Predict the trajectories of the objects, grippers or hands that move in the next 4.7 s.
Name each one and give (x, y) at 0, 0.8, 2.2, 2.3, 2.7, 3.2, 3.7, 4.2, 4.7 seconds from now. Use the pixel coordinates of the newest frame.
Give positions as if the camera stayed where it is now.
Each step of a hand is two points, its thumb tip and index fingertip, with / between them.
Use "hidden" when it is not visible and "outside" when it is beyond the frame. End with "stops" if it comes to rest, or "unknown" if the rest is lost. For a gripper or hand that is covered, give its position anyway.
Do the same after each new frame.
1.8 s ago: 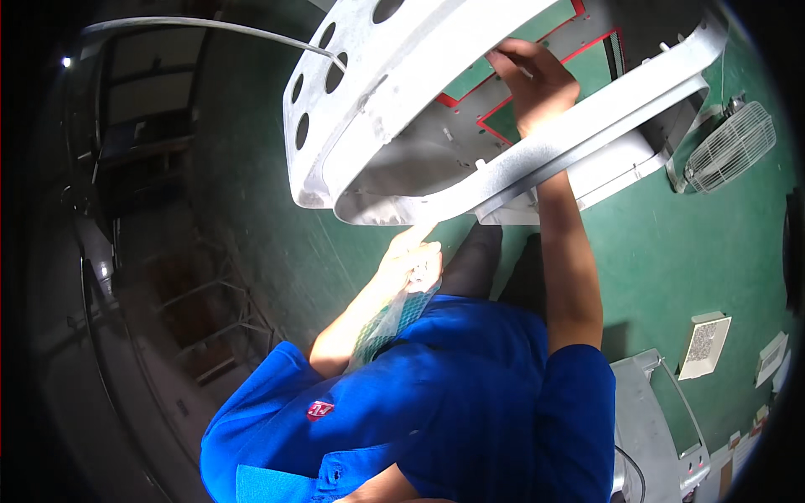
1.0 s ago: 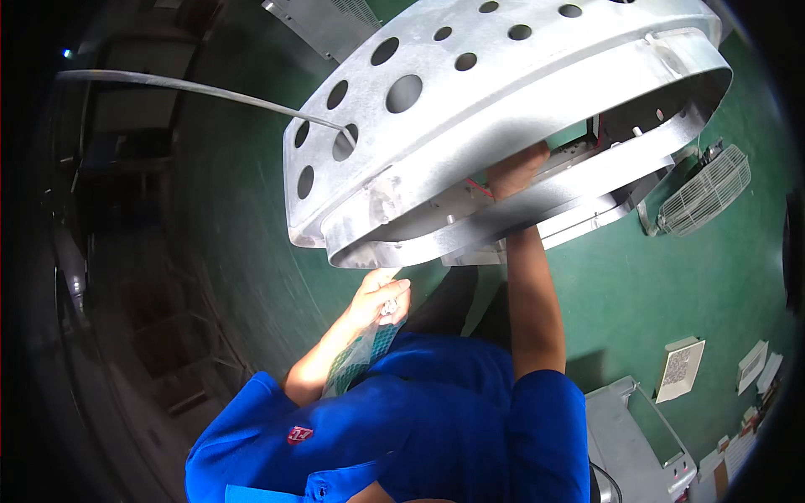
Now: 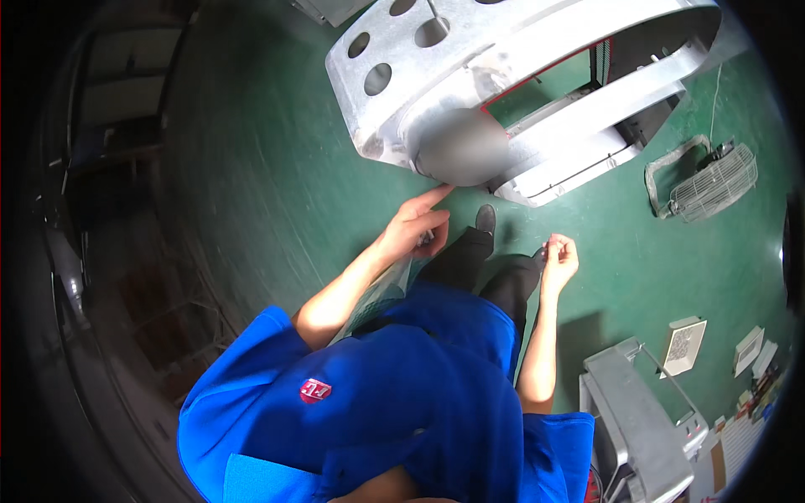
clear sheet of green dot stickers: (377, 299) (357, 252) (472, 341) (480, 352) (506, 366) (505, 391) (569, 353) (580, 349) (576, 349)
handful of small white plugs: (426, 238) hidden hidden hidden hidden (527, 406) (555, 399) (585, 389) (617, 376)
gray metal housing with holes: (516, 94) (490, 165) (560, 258) stops
gray metal housing with holes: (642, 421) (642, 421) (642, 421) (642, 421) (642, 421) (642, 421) (642, 421) (652, 421) (657, 396)
left hand: (444, 215)/(456, 186) (392, 169)/(396, 136) (546, 354)/(546, 355) (553, 369)/(542, 371) (560, 386)/(542, 386) (539, 417)/(531, 412) (630, 396)/(652, 385) (628, 397)/(645, 389) (636, 392)/(635, 388)
right hand: (553, 238)/(552, 237) (519, 309)/(515, 307) (527, 363)/(530, 360) (529, 369)/(535, 368) (537, 389)/(540, 391) (533, 417)/(536, 419) (615, 387)/(612, 386) (629, 378)/(620, 378) (626, 376)/(615, 381)

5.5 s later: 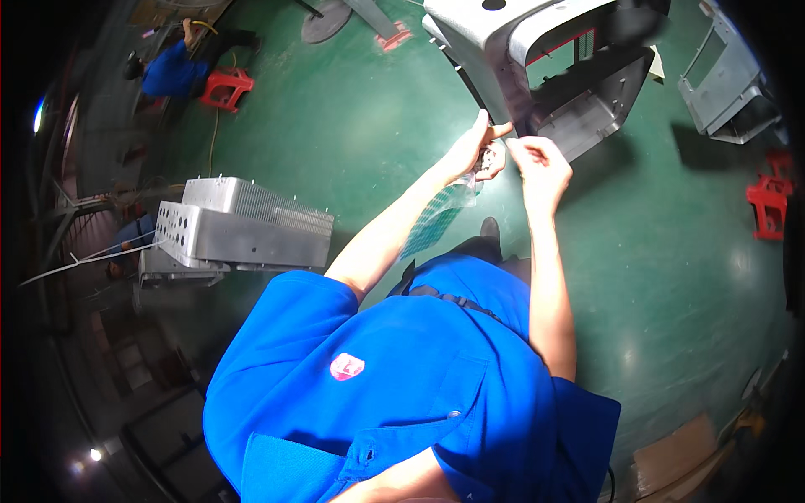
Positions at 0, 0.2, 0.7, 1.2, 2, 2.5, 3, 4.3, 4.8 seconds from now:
clear sheet of green dot stickers: (435, 219) (441, 225) (457, 278) (460, 310) (439, 268) (442, 260) (466, 275) (461, 291) (472, 288)
handful of small white plugs: (485, 161) (488, 169) (509, 218) (514, 254) hidden hidden (498, 225) hidden hidden
gray metal housing with holes: (547, 69) (551, 64) (602, 148) (585, 264) (577, 199) (589, 197) (564, 147) (560, 108) (554, 112)
left hand: (481, 109)/(513, 126) (480, 113)/(515, 143) (504, 166)/(535, 175) (509, 212)/(531, 242) (505, 181)/(521, 191) (519, 193)/(516, 196) (527, 201)/(520, 202) (500, 199)/(491, 191) (502, 199)/(496, 197)
right hand: (514, 145)/(522, 143) (500, 151)/(497, 140) (555, 154)/(561, 143) (538, 216)/(545, 206) (508, 239)/(514, 238) (544, 212)/(550, 213) (547, 193)/(555, 192) (581, 266)/(580, 265) (601, 266)/(599, 264)

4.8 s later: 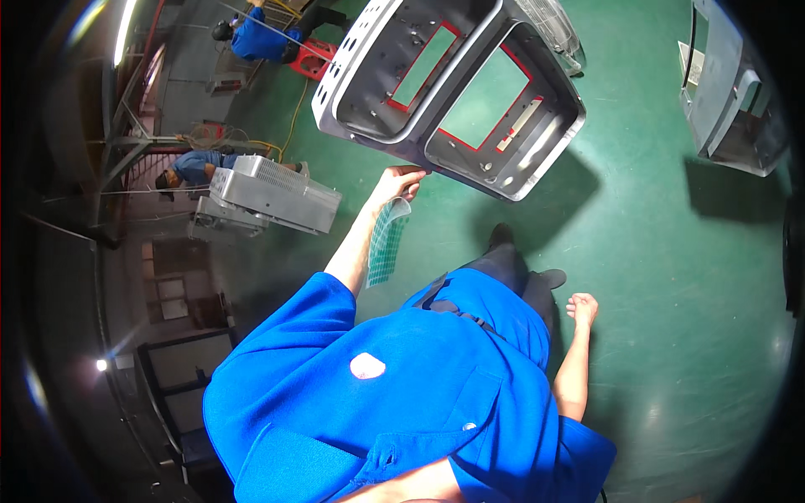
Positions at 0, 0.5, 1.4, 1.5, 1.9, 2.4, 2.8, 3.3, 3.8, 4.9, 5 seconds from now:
clear sheet of green dot stickers: (386, 243) (405, 249) (624, 227) (644, 236) (604, 246) (461, 207) (457, 200) (464, 200) (454, 190) (430, 194) (428, 193)
handful of small white plugs: hidden hidden hidden hidden hidden hidden (478, 131) (478, 129) (446, 118) (386, 134) (385, 134)
gray metal housing with holes: (450, 94) (412, 74) (465, 64) (465, 64) (465, 64) (447, 59) (444, 46) (428, 49) (362, 71) (291, 84) (292, 86)
left hand: (423, 173)/(427, 174) (435, 178)/(440, 173) (656, 134)/(663, 159) (671, 141)/(677, 167) (602, 142)/(624, 156) (450, 110)/(470, 147) (459, 97)/(476, 139) (451, 90)/(497, 126) (414, 93)/(467, 118) (338, 121)/(398, 120) (339, 122)/(398, 122)
right hand: (574, 295)/(573, 294) (592, 280)/(591, 279) (661, 169)/(661, 153) (678, 174)/(679, 162) (641, 152)/(646, 150) (535, 54)/(539, 47) (550, 65)/(551, 60) (538, 41)/(534, 32) (462, 8)/outside (458, 86)/(461, 83) (461, 85)/(464, 83)

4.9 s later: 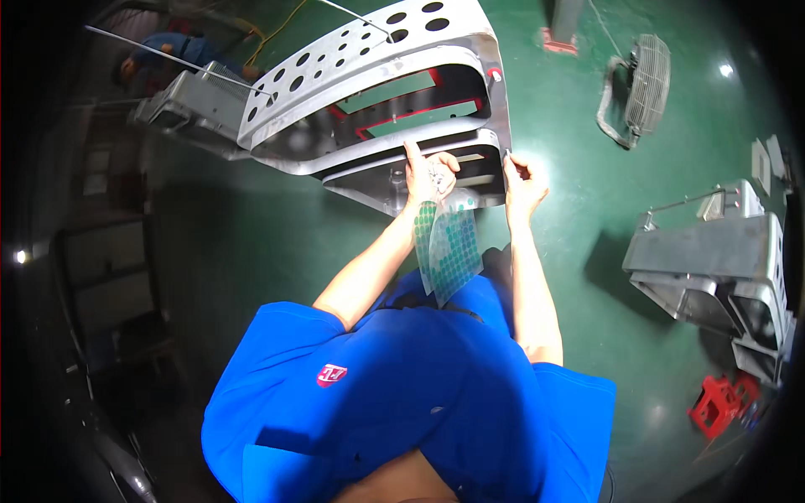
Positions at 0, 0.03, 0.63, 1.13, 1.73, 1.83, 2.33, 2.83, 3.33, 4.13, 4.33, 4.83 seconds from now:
clear sheet of green dot stickers: (448, 249) (446, 247) (430, 246) (414, 254) (578, 291) (599, 298) (617, 335) (645, 285) (659, 277) (684, 240) (689, 237) (691, 228)
handful of small white plugs: (438, 177) (437, 176) (432, 176) (446, 213) (625, 276) (643, 288) hidden hidden hidden hidden hidden hidden
gray metal housing with holes: (390, 107) (389, 107) (412, 99) (439, 117) (473, 132) stops
gray metal housing with holes: (704, 267) (704, 267) (704, 267) (704, 267) (704, 267) (704, 267) (704, 267) (742, 273) (743, 282) (765, 274) stops
left hand: (403, 138)/(452, 169) (403, 139)/(451, 170) (403, 133)/(447, 173) (447, 162)/(481, 188) (653, 237)/(645, 271) (671, 258)/(658, 285) (694, 297)/(681, 305) (721, 261)/(715, 265) (731, 268)/(724, 274) (728, 259)/(722, 260) (722, 264)/(715, 262) (696, 268)/(689, 262)
right hand: (509, 160)/(513, 158) (511, 160)/(515, 159) (513, 170)/(517, 166) (482, 193)/(489, 188) (648, 285)/(651, 282) (665, 296)/(670, 292) (693, 310)/(695, 305) (740, 296)/(746, 295) (744, 293)/(750, 296) (734, 271)/(743, 271) (727, 272)/(731, 274) (687, 270)/(687, 268)

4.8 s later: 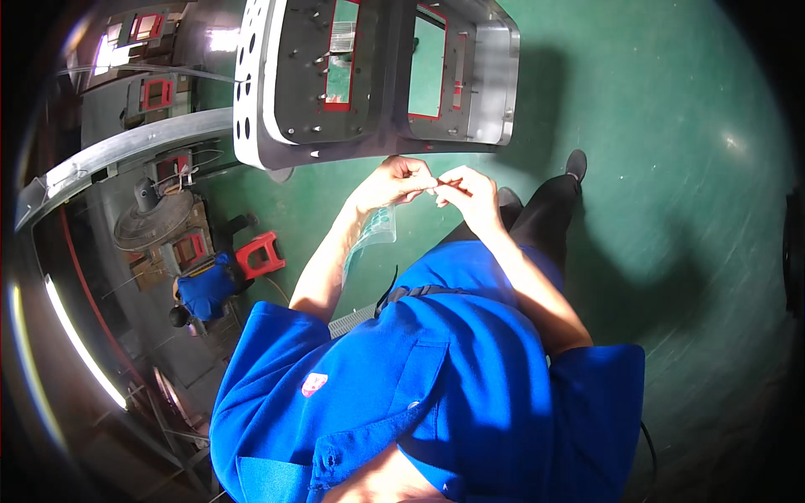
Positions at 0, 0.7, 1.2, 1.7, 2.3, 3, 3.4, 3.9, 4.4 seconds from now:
clear sheet of green dot stickers: (371, 236) (387, 256) (395, 253) (408, 266) (465, 255) (534, 158) outside (535, 56) (500, 93)
gray metal housing with holes: (377, 78) (366, 90) (367, 97) (380, 94) (364, 92) (350, 64) (353, 26) (353, 26) (371, 26)
left hand: (432, 181)/(429, 190) (435, 175)/(439, 187) (437, 179)/(445, 187) (428, 188)/(436, 191) (445, 179)/(448, 183) (506, 85)/(512, 90) outside (421, 11)/(422, 11) (382, 56)/(391, 37)
right hand: (442, 186)/(444, 182) (501, 147)/(502, 145) (501, 149)/(501, 150) (529, 169)/(527, 169) (588, 118)/(588, 120) (562, 31)/(559, 33) outside outside outside

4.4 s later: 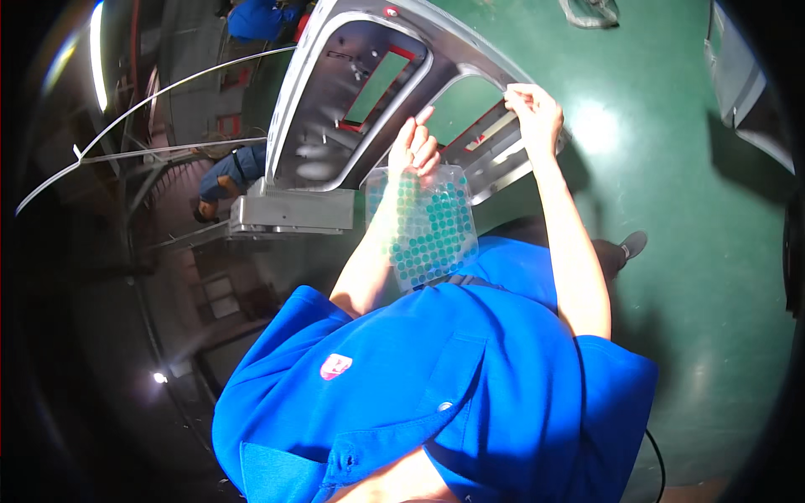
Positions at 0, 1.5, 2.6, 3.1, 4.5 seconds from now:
clear sheet of green dot stickers: (425, 224) (441, 218) (454, 210) (452, 203) (609, 181)
gray metal housing with holes: (402, 107) (378, 107) (384, 114) (374, 101) (423, 126)
left hand: (405, 122)/(428, 111) (394, 116)/(416, 100) (396, 114)/(416, 96) (394, 111)/(415, 93) (646, 81)/(663, 109)
right hand: (509, 96)/(510, 90) (451, 63)/(454, 60) (409, 77)/(412, 71) (398, 77)/(402, 74) (656, 121)/(661, 118)

